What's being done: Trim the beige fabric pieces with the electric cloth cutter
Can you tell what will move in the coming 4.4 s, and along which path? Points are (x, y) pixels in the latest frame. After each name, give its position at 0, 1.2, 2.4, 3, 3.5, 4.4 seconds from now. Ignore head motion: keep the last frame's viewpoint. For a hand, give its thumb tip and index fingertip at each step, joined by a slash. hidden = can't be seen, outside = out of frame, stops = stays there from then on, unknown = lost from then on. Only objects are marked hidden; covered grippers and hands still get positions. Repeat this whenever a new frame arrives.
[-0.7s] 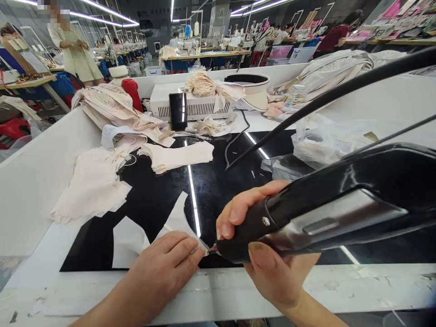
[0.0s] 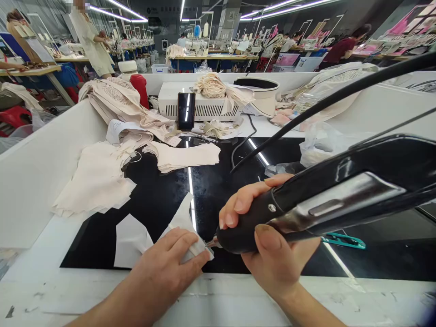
black electric cloth cutter: (330, 198) (324, 197) (310, 193) (314, 197) (330, 198) (312, 184)
beige fabric piece: (174, 234) (181, 242) (186, 251) (185, 265) (183, 264) (186, 267)
left hand: (190, 258)/(210, 252) (202, 267)/(200, 246) (193, 270)/(202, 255) (180, 231)/(200, 231) (170, 226)/(194, 231) (175, 235)/(196, 241)
right hand: (255, 222)/(271, 185) (250, 225)/(267, 186) (236, 214)/(258, 182) (242, 218)/(261, 186) (245, 224)/(261, 194) (242, 210)/(261, 177)

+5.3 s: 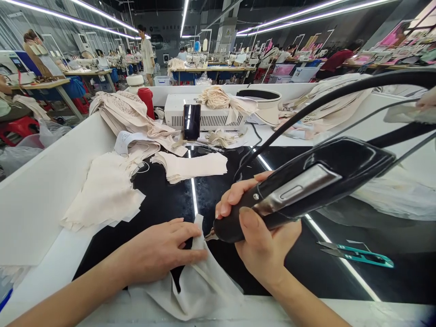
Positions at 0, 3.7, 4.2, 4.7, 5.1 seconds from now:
black electric cloth cutter: (300, 189) (269, 154) stops
beige fabric piece: (196, 283) hidden hidden (239, 314) (229, 312)
teal thread snips: (357, 254) (322, 239) (305, 252) (339, 270) (270, 271)
right hand: (238, 204)/(254, 195) (311, 244)/(299, 236) (308, 261)/(296, 241) (350, 280)/(314, 249) (281, 280)/(253, 254)

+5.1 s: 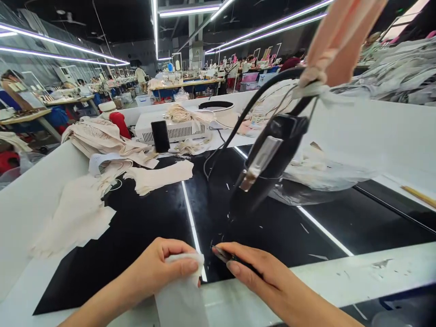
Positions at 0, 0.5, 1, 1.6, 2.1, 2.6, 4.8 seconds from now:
beige fabric piece: (181, 298) (180, 295) (179, 299) (179, 302) (179, 304) (181, 311) hidden
teal thread snips: (228, 258) (216, 264) (211, 267) (209, 269) (210, 271) (210, 274) hidden
left hand: (205, 263)/(200, 272) (205, 266)/(206, 278) (204, 272)/(205, 286) (203, 275)/(204, 292) (204, 275)/(206, 289) (207, 281)/(204, 302) unknown
right hand: (226, 260)/(213, 245) (219, 265)/(204, 260) (215, 264)/(207, 284) (210, 268)/(209, 290) (210, 270)/(210, 290) (210, 273)/(220, 299) unknown

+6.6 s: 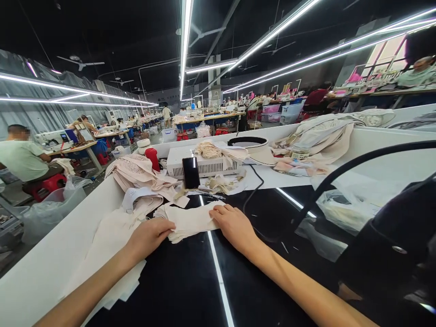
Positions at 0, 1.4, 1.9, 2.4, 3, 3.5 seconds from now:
beige fabric piece: hidden (113, 253) (112, 254) (177, 312) outside outside
left hand: (170, 229)/(178, 228) (118, 226)/(115, 222) (120, 220)/(117, 219) (179, 263)/(172, 279) (212, 286)/(200, 300) (214, 295)/(203, 306)

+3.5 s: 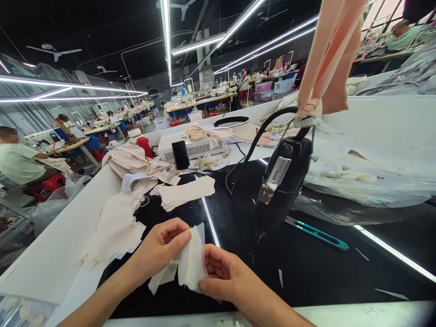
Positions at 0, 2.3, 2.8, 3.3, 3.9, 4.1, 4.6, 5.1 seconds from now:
black electric cloth cutter: (282, 183) (291, 173) (255, 178) (248, 178) (251, 176) (252, 176) (246, 178) (248, 177)
beige fabric piece: (185, 261) (219, 271) (224, 282) (220, 279) (220, 281) stops
left hand: (195, 232)/(190, 243) (220, 256)/(227, 257) (220, 263)/(229, 261) (218, 263)/(229, 256) (220, 266)/(230, 257) stops
right hand: (195, 287)/(188, 260) (256, 197)/(265, 166) (229, 191)/(235, 177) (227, 190)/(229, 174) (228, 189)/(229, 174) (231, 187)/(232, 174) (228, 186)/(229, 174) (230, 189)/(228, 175)

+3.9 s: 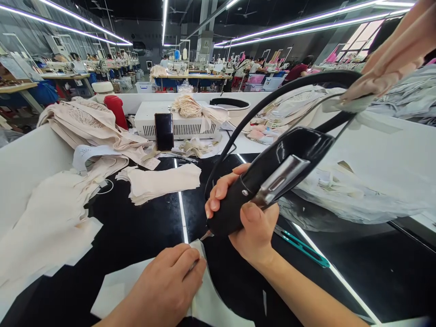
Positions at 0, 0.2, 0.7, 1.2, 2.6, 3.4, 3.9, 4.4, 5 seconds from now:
black electric cloth cutter: (269, 182) (272, 182) (258, 181) (264, 182) (261, 188) (265, 188) (258, 191) (255, 190) (273, 182)
beige fabric piece: (191, 291) (191, 291) (192, 291) (191, 292) (188, 296) (188, 298) (189, 299) (189, 300) (181, 293)
left hand: (193, 272)/(205, 262) (192, 273)/(205, 264) (190, 272)/(205, 262) (191, 272)/(206, 262) (194, 282)/(204, 263) (193, 281)/(203, 264) (192, 283)/(203, 264) (192, 283)/(202, 264) (178, 267)/(196, 258)
right hand: (241, 203)/(237, 173) (247, 202)/(242, 174) (240, 197)/(234, 172) (246, 204)/(236, 174) (232, 216)/(232, 182) (227, 215)/(231, 186) (226, 217)/(225, 185) (220, 220)/(223, 195) (230, 211)/(235, 187)

